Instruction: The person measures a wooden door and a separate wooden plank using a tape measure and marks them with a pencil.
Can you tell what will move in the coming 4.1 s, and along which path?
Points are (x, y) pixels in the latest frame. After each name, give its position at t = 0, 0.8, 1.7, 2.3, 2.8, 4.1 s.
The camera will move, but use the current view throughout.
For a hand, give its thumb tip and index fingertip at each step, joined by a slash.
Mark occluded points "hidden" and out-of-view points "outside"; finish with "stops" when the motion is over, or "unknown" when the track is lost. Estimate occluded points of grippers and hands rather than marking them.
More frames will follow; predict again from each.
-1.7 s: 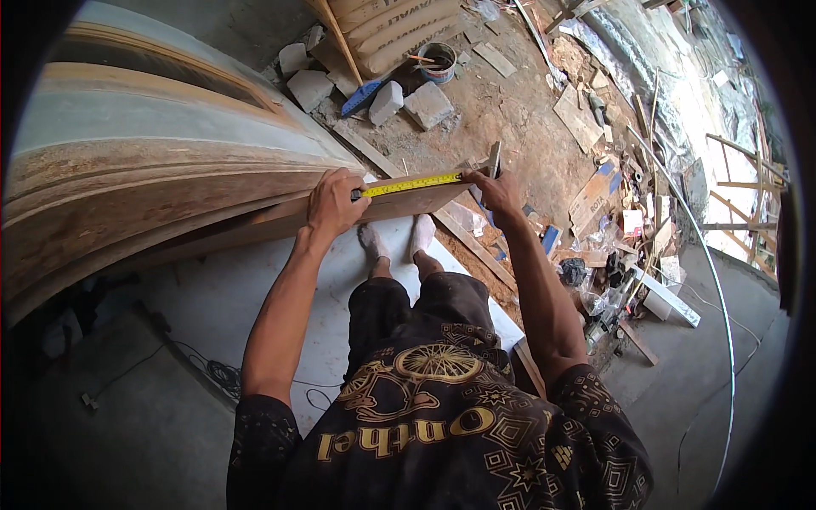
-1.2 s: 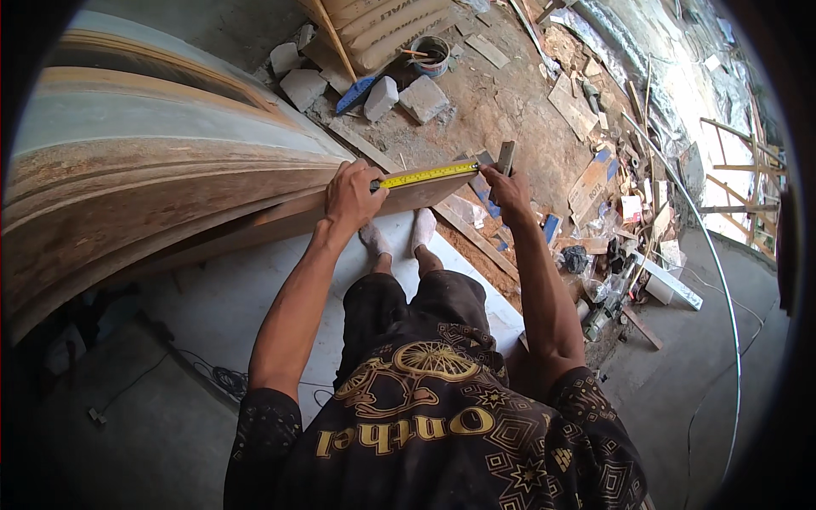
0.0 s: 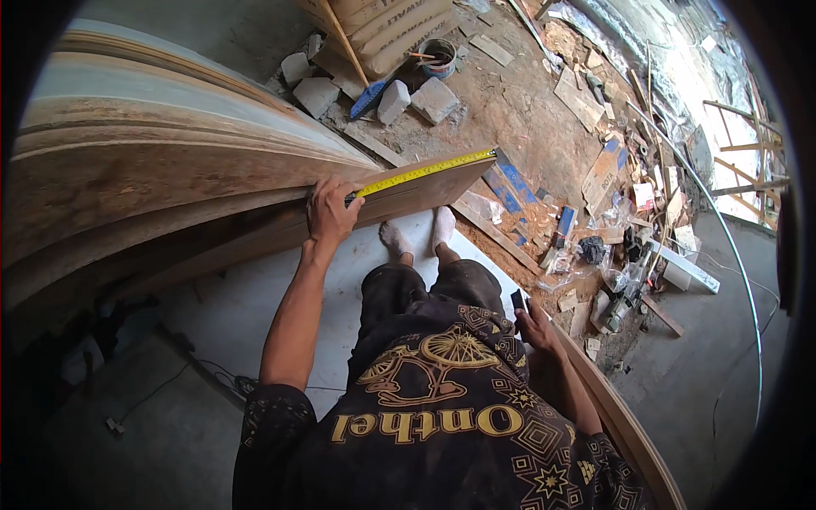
yellow and black tape measure: (351, 198) (314, 213) (310, 204) stops
metal door hinge: (519, 303) (451, 213) (485, 160) stops
black marking pen with white end: (516, 326) (465, 200) (507, 150) (505, 153) (511, 162) (406, 146)
left hand: (360, 200)/(359, 186) (319, 215)/(319, 209) (316, 208)/(317, 202) stops
right hand: (517, 309)/(517, 305) (442, 216)/(446, 214) (477, 157)/(491, 152) (480, 155)/(502, 150) (479, 157)/(502, 159) (376, 157)/(381, 158)

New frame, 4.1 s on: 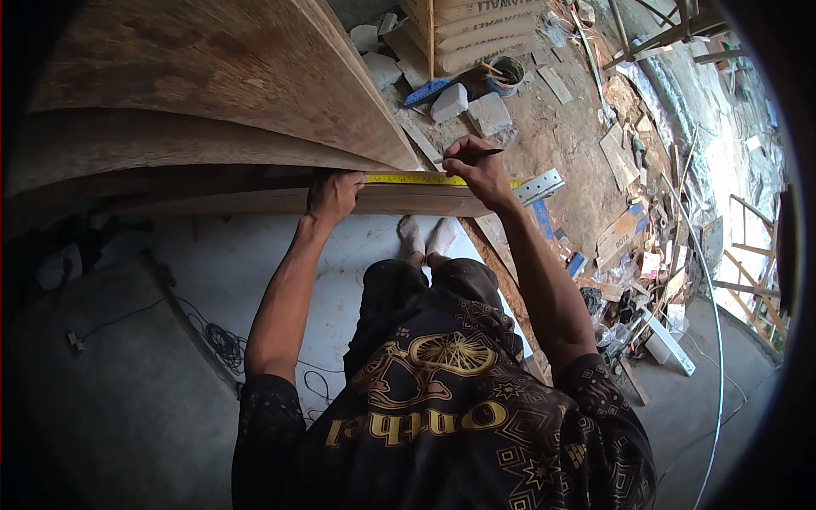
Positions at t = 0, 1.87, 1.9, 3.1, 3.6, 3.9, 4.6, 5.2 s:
yellow and black tape measure: (356, 180) (354, 180) (354, 180) (354, 182) (353, 182) (358, 214) (368, 296) (313, 304)
metal door hinge: (539, 187) (539, 187) (539, 187) (525, 194) (533, 187) (547, 188) (566, 291) (477, 317)
black marking pen with white end: (478, 154) (452, 157) (452, 157) (558, 165) (566, 182) (585, 192) hidden hidden
left hand: (360, 184)/(364, 177) (360, 183)/(363, 177) (359, 183)/(363, 177) (360, 184)/(362, 177) (360, 187)/(362, 177) (369, 220)/(359, 208) (364, 291)/(371, 259) (316, 305)/(315, 293)
right hand: (447, 155)/(450, 156) (427, 170)/(432, 167) (426, 170)/(432, 168) (540, 149)/(536, 155) (543, 173)/(549, 180) (576, 179)/(569, 180) (583, 294)/(578, 284) (497, 307)/(489, 307)

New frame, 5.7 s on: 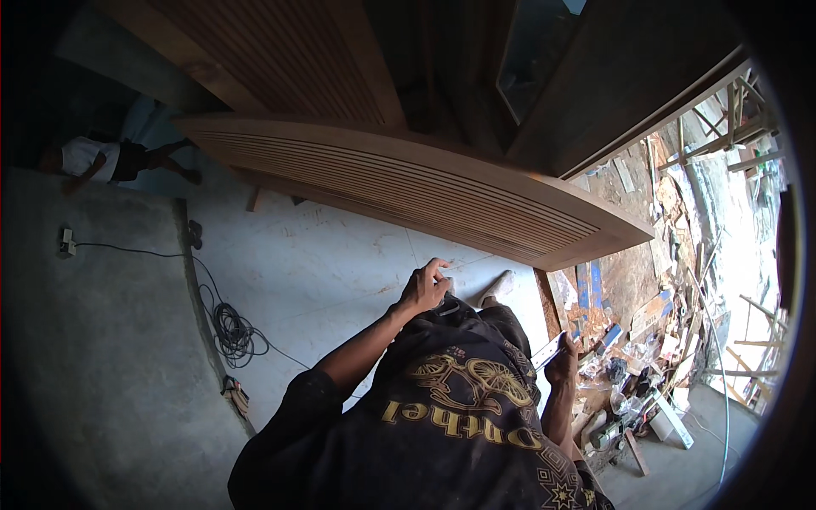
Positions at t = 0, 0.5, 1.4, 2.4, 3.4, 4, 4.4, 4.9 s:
yellow and black tape measure: (445, 283) (425, 250) (522, 220) (513, 217) (525, 225) (534, 220) stops
metal door hinge: (548, 352) (556, 311) (550, 198) (543, 199) (539, 199) (545, 199) stops
black marking pen with white end: hidden hidden (582, 220) (580, 223) (598, 238) (598, 208) (598, 212) (601, 187)
left hand: (447, 280)/(443, 260) (441, 229)/(435, 215) (534, 194)/(529, 200) (528, 191)/(519, 199) (541, 191)/(527, 212) (549, 192)/(539, 201) stops
right hand: (567, 336)/(559, 330) (581, 308)/(575, 314) (569, 204)/(565, 212) (565, 207)/(563, 214) (604, 225)/(586, 228) (596, 204)/(595, 202) (596, 204)/(594, 208) (597, 181)/(596, 186)

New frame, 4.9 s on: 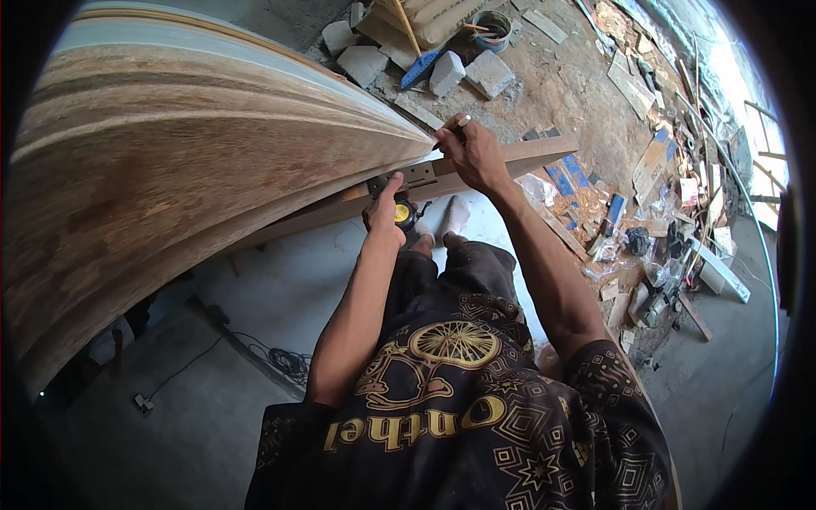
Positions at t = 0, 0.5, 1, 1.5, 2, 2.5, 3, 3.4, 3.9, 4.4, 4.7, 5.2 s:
yellow and black tape measure: (402, 213) (422, 204) hidden hidden hidden hidden hidden hidden hidden hidden hidden (431, 234)
metal door hinge: (404, 177) (394, 175) (413, 165) (420, 166) (418, 170) (429, 164) (428, 165) (428, 164) (434, 163) (444, 158) (448, 161) (440, 202)
black marking pen with white end: (453, 131) (421, 172) (397, 188) (403, 185) (396, 189) (392, 177) (395, 176) (390, 178) (379, 171) (372, 187) (470, 189) (492, 194)
left hand: (401, 172)/(400, 180) (408, 165)/(416, 179) (424, 167)/(437, 180) (428, 166)/(437, 184) (418, 163)/(436, 182) (432, 163)/(445, 183) (432, 165)/(442, 183) (432, 164)/(444, 184) (437, 162)/(449, 180) (446, 164)/(453, 180) (441, 161)/(447, 166) (432, 206)/(433, 203)
right hand: (441, 131)/(447, 133) (408, 183)/(409, 173) (385, 191)/(378, 177) (388, 183)/(384, 171) (383, 183)/(379, 174) (379, 177)/(388, 172) (381, 176)/(390, 170) (377, 179)/(388, 175) (373, 181)/(381, 178) (360, 187)/(363, 180) (456, 197)/(460, 200) (463, 201)/(473, 187)

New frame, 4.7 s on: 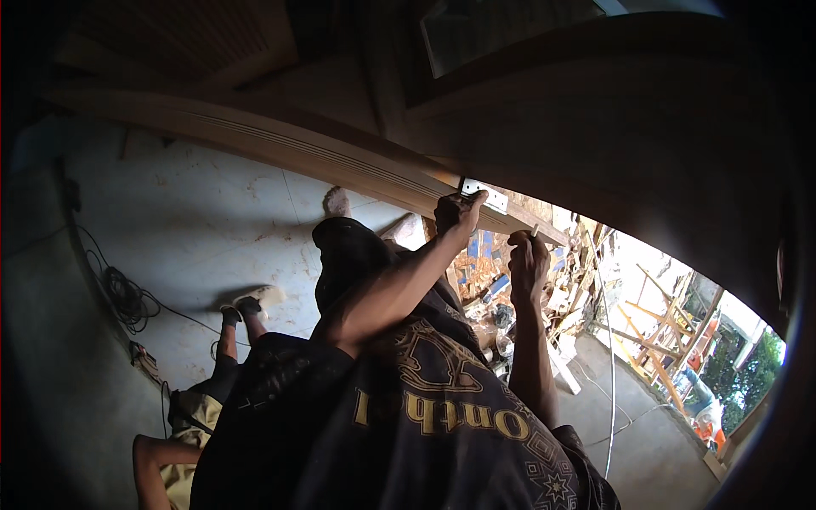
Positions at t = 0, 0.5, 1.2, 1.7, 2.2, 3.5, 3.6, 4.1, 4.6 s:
yellow and black tape measure: hidden (445, 241) (440, 243) (438, 247) (451, 250) (417, 194) (418, 202) (414, 229) (410, 230)
metal door hinge: (485, 195) (469, 222) (474, 227) (470, 232) (476, 235) (450, 200) (449, 205) (446, 233) (445, 235)
black marking pen with white end: (533, 235) (507, 240) (503, 241) (498, 249) (510, 248) (487, 218) (488, 225) (486, 248) (486, 250)
grooved wooden door: (312, 149) (312, 149) (312, 149) (312, 149) (312, 149) (284, 145) (287, 147) (297, 175) (302, 181)
left hand: (485, 193)/(475, 196) (468, 222)/(456, 218) (459, 208)/(452, 213) (454, 212)/(452, 220) (468, 224)/(462, 224) (437, 214)/(431, 166) (438, 222)/(432, 177) (429, 245)/(437, 208) (426, 243)/(427, 216)
right hand: (520, 234)/(513, 236) (490, 233)/(494, 226) (486, 236)/(496, 227) (487, 242)/(499, 235) (496, 236)/(488, 237) (470, 207)/(474, 215) (471, 212)/(472, 219) (465, 236)/(464, 243) (466, 241)/(465, 246)

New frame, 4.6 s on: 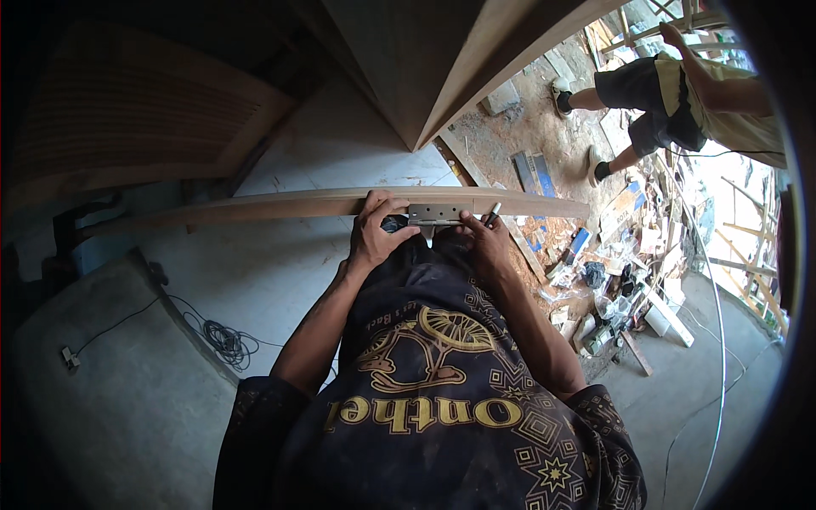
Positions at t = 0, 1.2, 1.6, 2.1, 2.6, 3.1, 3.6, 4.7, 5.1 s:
yellow and black tape measure: (393, 223) (393, 231) (391, 231) (380, 233) (383, 242) (384, 244) (384, 244) (374, 232) (374, 231)
grooved wooden door: (334, 204) (338, 207) (336, 206) (359, 196) (373, 192) (373, 192) (373, 193) stops
left hand: (415, 230)/(405, 204) (416, 235)/(407, 207) (414, 234)/(404, 207) (403, 234)/(394, 211) (397, 224)/(392, 216) (395, 225)/(391, 217) (395, 224)/(387, 210) (400, 225)/(385, 210) (403, 224)/(386, 211)

